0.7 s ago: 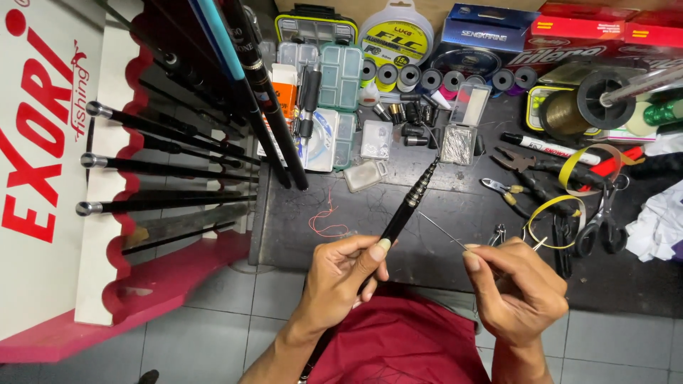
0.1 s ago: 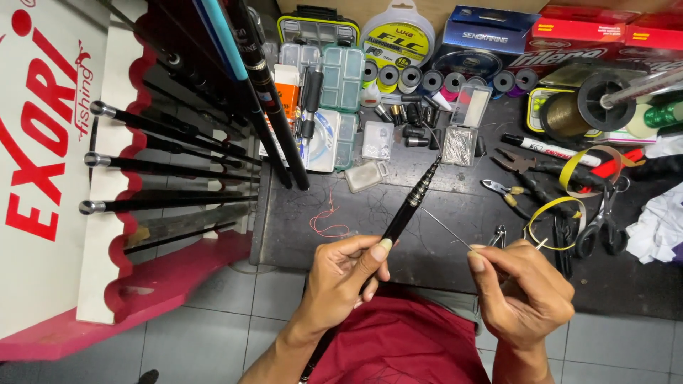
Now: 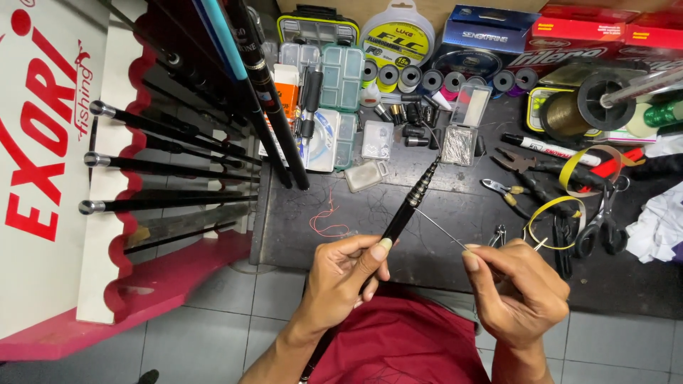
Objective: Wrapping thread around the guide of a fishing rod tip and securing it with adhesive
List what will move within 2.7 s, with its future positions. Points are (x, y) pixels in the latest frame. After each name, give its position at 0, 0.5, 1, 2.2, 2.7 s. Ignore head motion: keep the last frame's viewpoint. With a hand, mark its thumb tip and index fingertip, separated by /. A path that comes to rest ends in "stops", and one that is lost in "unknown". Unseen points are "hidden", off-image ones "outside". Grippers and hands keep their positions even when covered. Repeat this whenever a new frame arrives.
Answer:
black telescopic fishing rod: (371, 262) (371, 263) (335, 261) (354, 265) (361, 274)
thin metal needle: (444, 230) (442, 230) (440, 198) hidden (435, 235)
left hand: (384, 249)/(397, 247) (382, 251)/(396, 250) (343, 236)/(363, 236) (361, 244)/(385, 248) (369, 254)/(392, 256)
right hand: (469, 249)/(475, 249) (466, 249)/(472, 248) (426, 189)/(427, 195) (474, 231)/(476, 234) (463, 254)/(468, 251)

